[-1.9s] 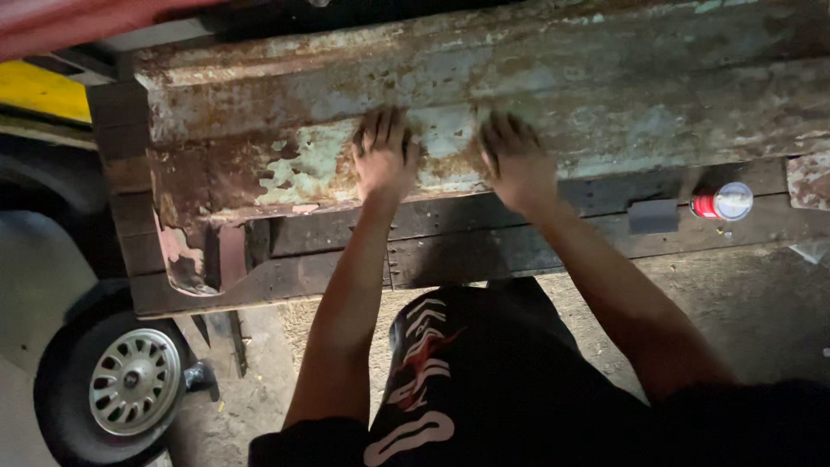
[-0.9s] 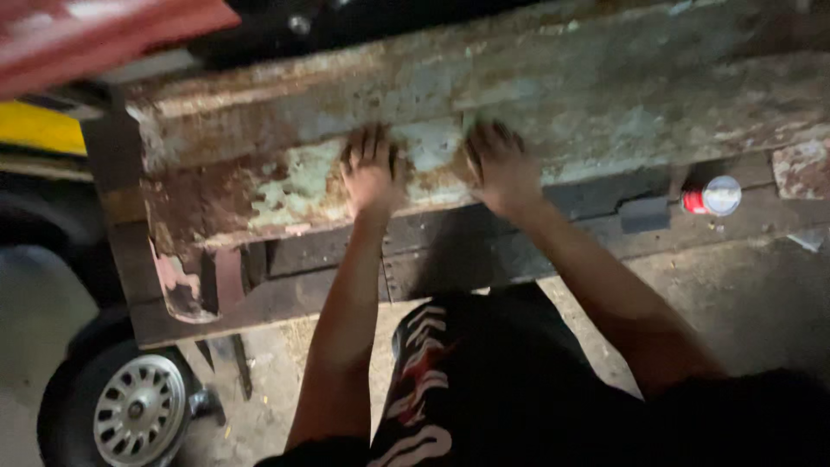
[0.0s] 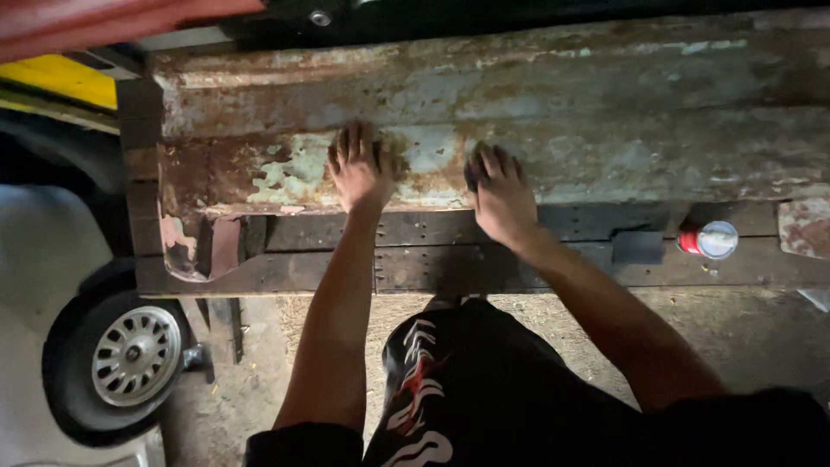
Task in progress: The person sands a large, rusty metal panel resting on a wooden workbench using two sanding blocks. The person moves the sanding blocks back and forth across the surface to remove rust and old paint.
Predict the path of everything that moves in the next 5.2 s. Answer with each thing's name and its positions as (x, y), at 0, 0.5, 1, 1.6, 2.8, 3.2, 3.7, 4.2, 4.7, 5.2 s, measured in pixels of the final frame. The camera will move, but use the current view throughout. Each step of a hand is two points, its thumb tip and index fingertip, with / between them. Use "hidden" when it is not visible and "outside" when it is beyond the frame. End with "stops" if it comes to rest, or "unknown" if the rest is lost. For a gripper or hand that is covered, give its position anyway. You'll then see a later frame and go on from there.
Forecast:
green sanding pad: (493, 166) (498, 182) (491, 164) (496, 158) (495, 166) (484, 133) (490, 144) (496, 167) stops
right hand: (472, 186)/(473, 154) (482, 204)/(478, 176) (478, 186)/(473, 157) (481, 178)/(476, 147) (483, 190)/(476, 160) (464, 150)/(465, 116) (469, 165)/(469, 138) (479, 186)/(478, 157) (475, 191)/(475, 163) (481, 193)/(479, 165)

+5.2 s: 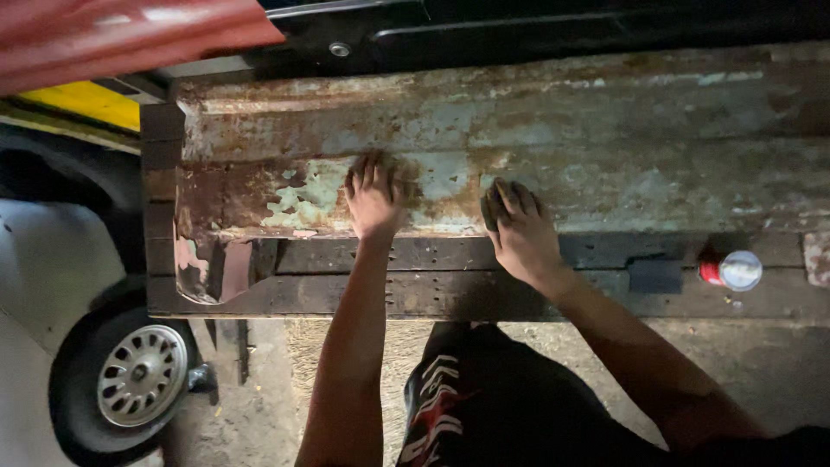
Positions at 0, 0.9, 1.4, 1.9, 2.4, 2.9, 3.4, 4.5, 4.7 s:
green sanding pad: (508, 201) (495, 161) (490, 168) (493, 164) (492, 168) (479, 211) (493, 199) (495, 158) (494, 187)
right hand: (490, 221)/(489, 193) (470, 180)/(477, 149) (462, 183)/(472, 152) (467, 177)/(477, 148) (471, 182)/(478, 155) (457, 232)/(462, 201) (471, 221)/(474, 189) (470, 170)/(479, 142) (471, 205)/(478, 177)

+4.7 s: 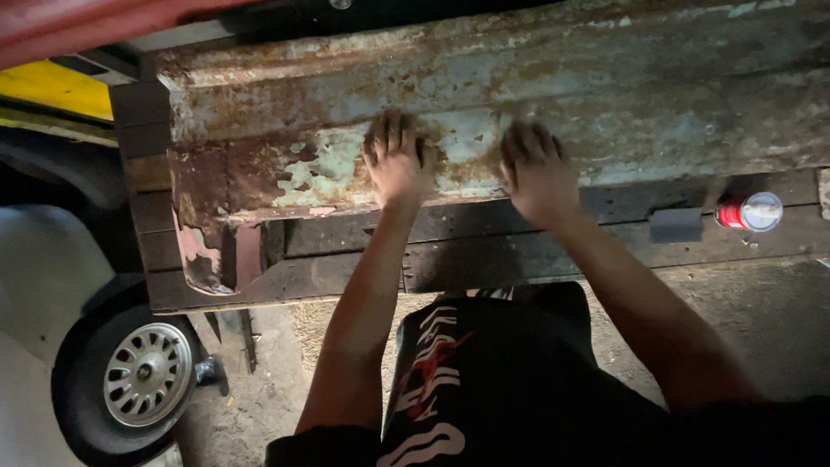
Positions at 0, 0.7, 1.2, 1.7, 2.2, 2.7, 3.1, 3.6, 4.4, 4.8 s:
green sanding pad: (528, 145) (531, 155) (522, 134) (525, 120) (533, 134) (537, 169) (532, 149) (512, 124) (524, 171) (520, 138)
right hand: (504, 166)/(509, 136) (503, 178)/(509, 147) (498, 153)/(507, 134) (499, 138)/(511, 104) (504, 161)/(509, 132) (511, 189)/(517, 158) (509, 171)/(516, 138) (490, 144)/(496, 111) (502, 191)/(506, 157) (499, 161)/(504, 126)

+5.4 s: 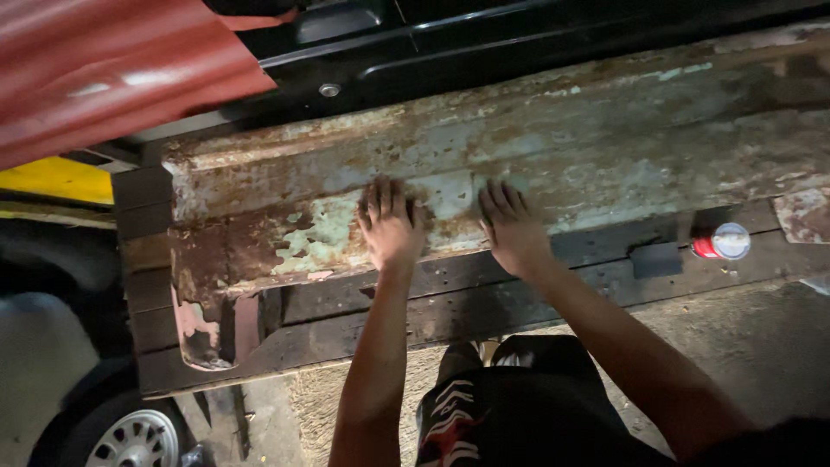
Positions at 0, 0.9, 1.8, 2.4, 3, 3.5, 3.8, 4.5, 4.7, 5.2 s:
green sanding pad: (501, 201) (511, 177) (513, 208) (501, 198) (511, 212) (502, 178) (513, 198) (495, 182) (492, 180) (495, 173)
left hand: (417, 204)/(395, 180) (418, 203)/(400, 178) (410, 203)/(398, 182) (410, 203)/(397, 182) (411, 201)/(399, 181) (409, 203)/(398, 180) (411, 201)/(397, 177) (421, 202)/(405, 180) (423, 204)/(407, 181) (428, 203)/(414, 179)
right hand: (484, 223)/(484, 192) (495, 194)/(491, 164) (500, 229)/(491, 200) (484, 217)/(482, 192) (495, 231)/(490, 203) (484, 198)/(486, 168) (497, 221)/(497, 192) (477, 201)/(479, 175) (475, 202)/(477, 174) (478, 188)/(481, 163)

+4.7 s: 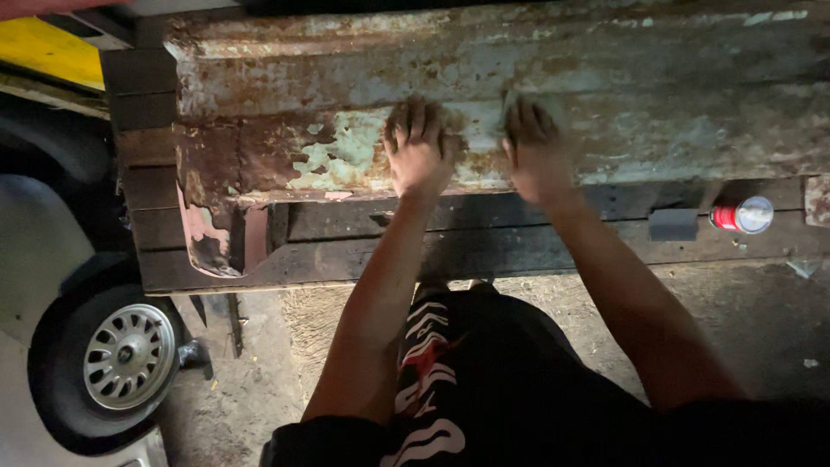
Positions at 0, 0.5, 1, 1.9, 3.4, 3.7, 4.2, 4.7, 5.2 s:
green sanding pad: (529, 119) (534, 111) (529, 125) (538, 173) (554, 158) (549, 124) (547, 150) (545, 146) (549, 167)
left hand: (448, 137)/(433, 108) (454, 136)/(441, 106) (456, 137)/(445, 104) (443, 151)/(440, 121) stops
right hand: (505, 142)/(512, 110) (512, 127)/(519, 97) (504, 145)/(513, 113) (516, 199)/(522, 160) (528, 181)/(533, 144) (520, 148)/(530, 115) (524, 168)/(527, 136) (519, 166)/(526, 128) (527, 191)/(532, 154)

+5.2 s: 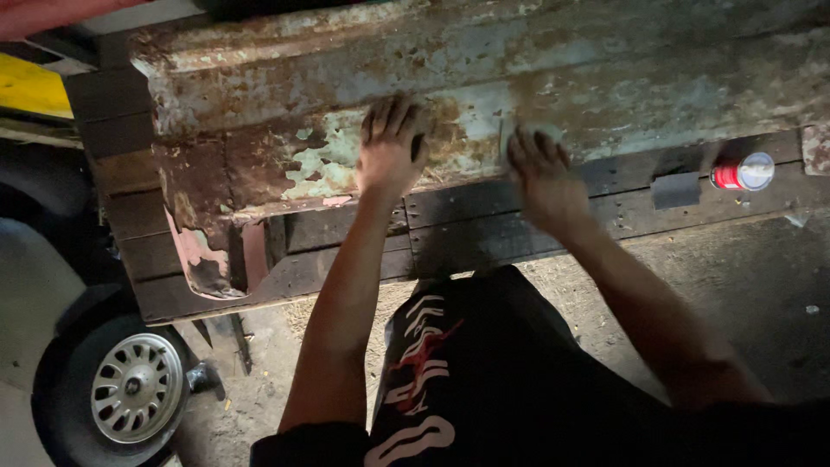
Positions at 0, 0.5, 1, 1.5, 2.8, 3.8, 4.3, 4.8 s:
green sanding pad: (533, 148) (541, 154) (540, 149) (538, 114) (533, 136) (527, 109) (543, 93) (541, 95)
left hand: (424, 140)/(415, 106) (425, 139)/(419, 105) (437, 130)/(421, 95) stops
right hand: (512, 175)/(514, 136) (529, 187)/(525, 146) (519, 178)/(521, 137) (509, 134)/(514, 98) (518, 162)/(514, 128) (495, 139)/(499, 95) (513, 121)/(518, 85) (504, 118)/(509, 80)

